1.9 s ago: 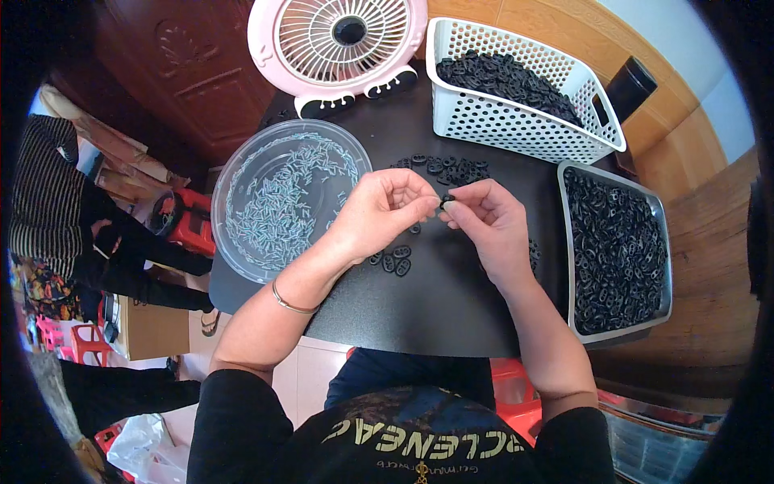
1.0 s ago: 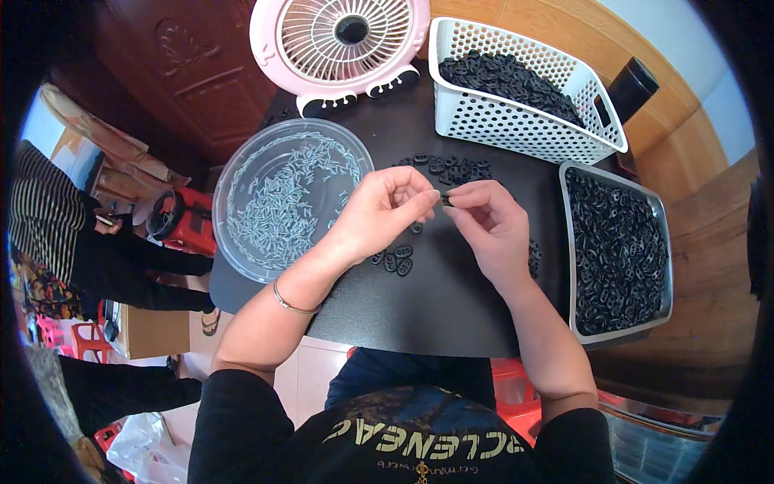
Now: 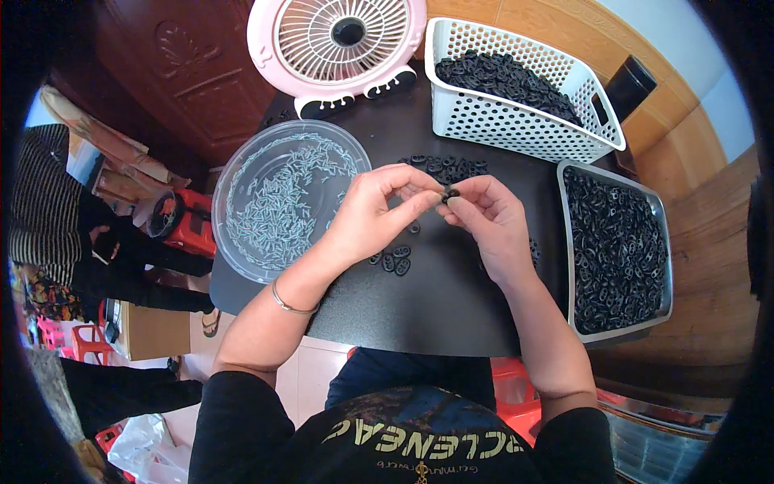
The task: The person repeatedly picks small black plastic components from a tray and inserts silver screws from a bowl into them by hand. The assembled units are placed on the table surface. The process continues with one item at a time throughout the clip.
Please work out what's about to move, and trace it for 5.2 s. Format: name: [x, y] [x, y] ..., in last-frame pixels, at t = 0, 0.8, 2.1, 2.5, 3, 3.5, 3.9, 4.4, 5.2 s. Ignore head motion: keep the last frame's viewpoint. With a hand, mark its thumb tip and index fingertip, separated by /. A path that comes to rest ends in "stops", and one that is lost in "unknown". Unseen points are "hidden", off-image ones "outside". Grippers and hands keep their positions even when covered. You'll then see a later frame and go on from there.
black oval plastic shell: [414, 226] [418, 227] [432, 193] [432, 192] [436, 190] [439, 192] [440, 194] [445, 194] [437, 215]
left hand: [429, 199]/[435, 190] [412, 235]/[416, 220] [425, 197]/[429, 188] [426, 197]/[425, 183] [428, 196]/[425, 180] [431, 199]/[430, 184] [433, 202]/[432, 191] [434, 203]/[436, 194] [374, 179]/[373, 160]
right hand: [454, 199]/[453, 190] [462, 194]/[455, 184] [459, 197]/[451, 181] [452, 205]/[451, 192] [452, 205]/[455, 192] [449, 206]/[453, 196] [449, 207]/[453, 198] [449, 208]/[451, 192] [431, 231]/[434, 204]

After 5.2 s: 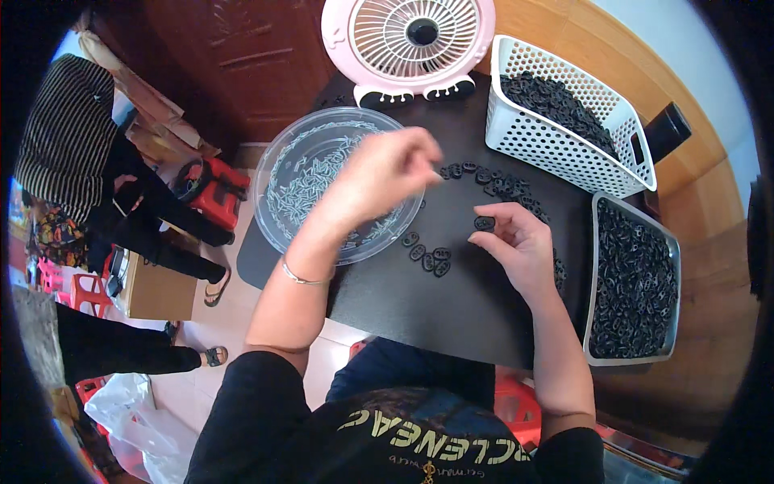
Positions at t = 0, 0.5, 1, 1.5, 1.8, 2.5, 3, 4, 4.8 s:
black oval plastic shell: [484, 223] [491, 216] [506, 194] hidden hidden hidden hidden hidden hidden
small silver screw: hidden hidden hidden hidden [465, 200] [482, 208] [488, 214] [489, 218] [490, 211]
left hand: [428, 179]/[430, 160] [351, 166]/[359, 162] [347, 185]/[348, 178] [390, 162]/[392, 153] [455, 203]/[458, 196] [474, 209]/[481, 194] [483, 214]/[484, 193] [482, 220]/[484, 195] [484, 211]/[479, 217]
right hand: [473, 237]/[480, 213] [481, 230]/[488, 206] [497, 211]/[504, 184] [525, 188]/[526, 165] [540, 262]/[537, 255] [502, 224]/[500, 218] [502, 220]/[498, 211] stops

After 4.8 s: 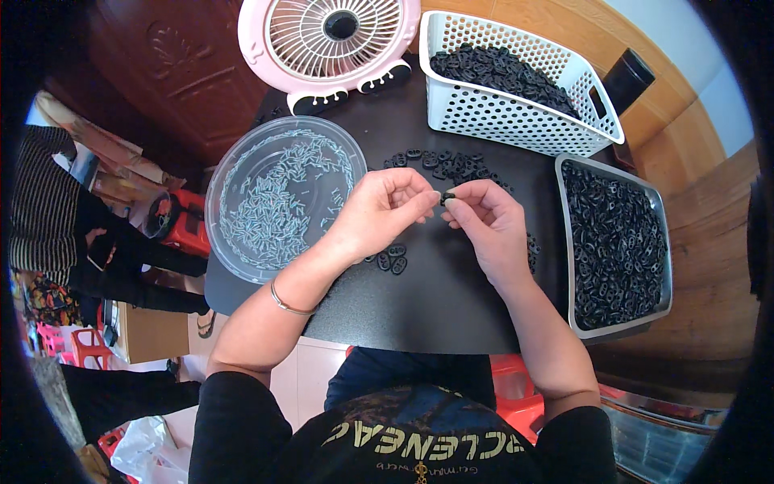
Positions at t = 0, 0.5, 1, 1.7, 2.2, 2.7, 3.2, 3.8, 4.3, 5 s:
small black plastic insert: [447, 197] [472, 183] [473, 181] [454, 193] [456, 192] [453, 196] [453, 197] [451, 201] hidden hidden
black oval plastic shell: [429, 159] [429, 159] [429, 159] [436, 193] [444, 191] [444, 193] [448, 194] [449, 200] [446, 204] [445, 216]
left hand: [433, 198]/[430, 205] [415, 187]/[414, 153] [423, 197]/[439, 169] [427, 198]/[429, 183] [437, 198]/[439, 179] [437, 199]/[441, 181] [441, 203]/[445, 187] [439, 208]/[446, 193] [435, 203]/[440, 187] [435, 210]/[436, 190]
right hand: [453, 203]/[452, 195] [476, 186]/[474, 178] [479, 185]/[475, 173] [460, 200]/[455, 189] [462, 199]/[458, 183] [458, 204]/[454, 190] [457, 204]/[461, 196] [456, 209]/[460, 202] [443, 225]/[446, 191] [437, 233]/[445, 204]

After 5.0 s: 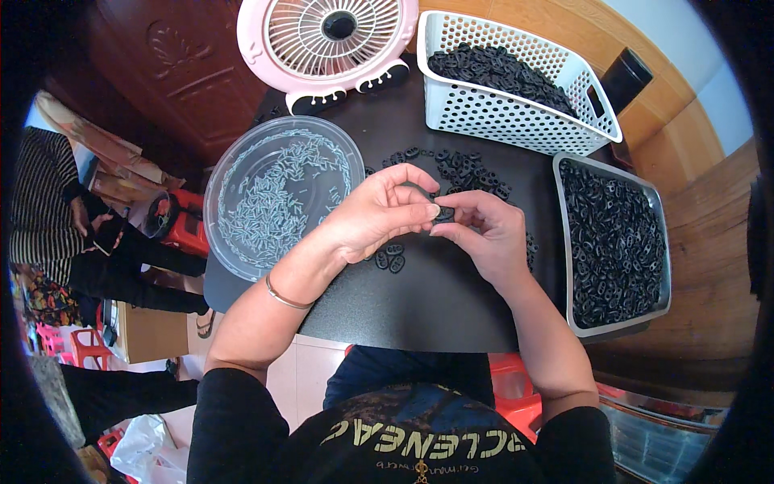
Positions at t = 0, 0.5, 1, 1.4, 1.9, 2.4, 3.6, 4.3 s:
small silver screw: hidden hidden hidden hidden hidden [346, 156] [354, 134] [359, 138]
left hand: [433, 209]/[434, 188] [434, 207]/[434, 185] [317, 187]/[321, 177] [321, 189]/[323, 181] [336, 177]/[332, 170] [347, 160]/[340, 152] [348, 134]/[350, 132] [352, 139]/[354, 136]
right hand: [435, 231]/[442, 202] [433, 230]/[441, 203] [436, 222]/[440, 196] [438, 217]/[443, 191] [451, 73]/[466, 47] [363, 155]/[358, 148] [399, 322]/[391, 306] [379, 347]/[365, 339]

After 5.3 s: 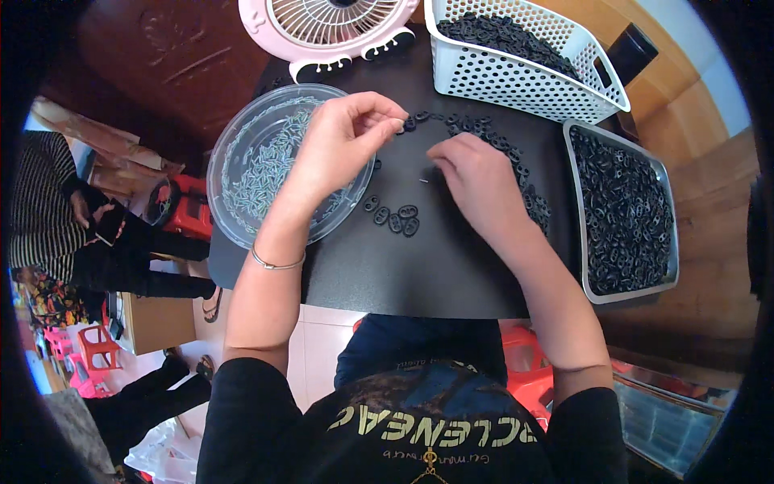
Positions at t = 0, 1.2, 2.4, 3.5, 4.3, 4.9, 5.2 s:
small silver screw: [404, 123] [452, 157] hidden [453, 155] [452, 160] hidden hidden
left hand: [397, 125]/[399, 120] [442, 159]/[441, 139] unknown
right hand: [444, 167]/[438, 162] [470, 165]/[463, 154] [467, 164]/[467, 154] [467, 163]/[470, 153] [465, 162]/[460, 155] [462, 172]/[466, 163] [460, 171]/[465, 155]

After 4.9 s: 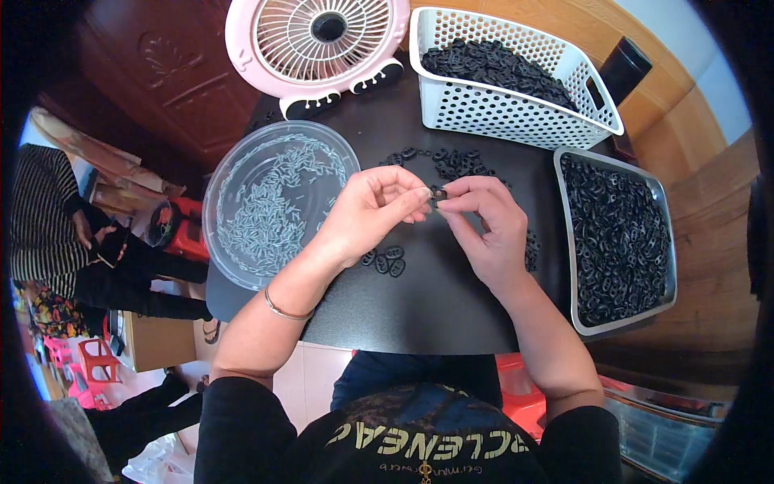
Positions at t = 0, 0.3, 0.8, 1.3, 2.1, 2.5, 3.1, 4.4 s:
small black plastic insert: [439, 194] [437, 197] [438, 202] [441, 202] [456, 191] [456, 190] [451, 195] [446, 200]
black oval plastic shell: [394, 252] [394, 252] [394, 252] [394, 252] [398, 250] [421, 224] [432, 194] [441, 199]
left hand: [428, 193]/[428, 197] [427, 192]/[428, 197] [429, 198]/[430, 200] [425, 203]/[425, 202] [395, 253]/[395, 237] [416, 233]/[416, 220] [427, 199]/[431, 182] [432, 207]/[435, 194]
right hand: [448, 212]/[450, 204] [446, 211]/[449, 196] [443, 212]/[444, 190] [443, 209]/[441, 194] [458, 197]/[461, 185] [459, 197]/[456, 184] [454, 204]/[456, 190] [451, 207]/[456, 200]

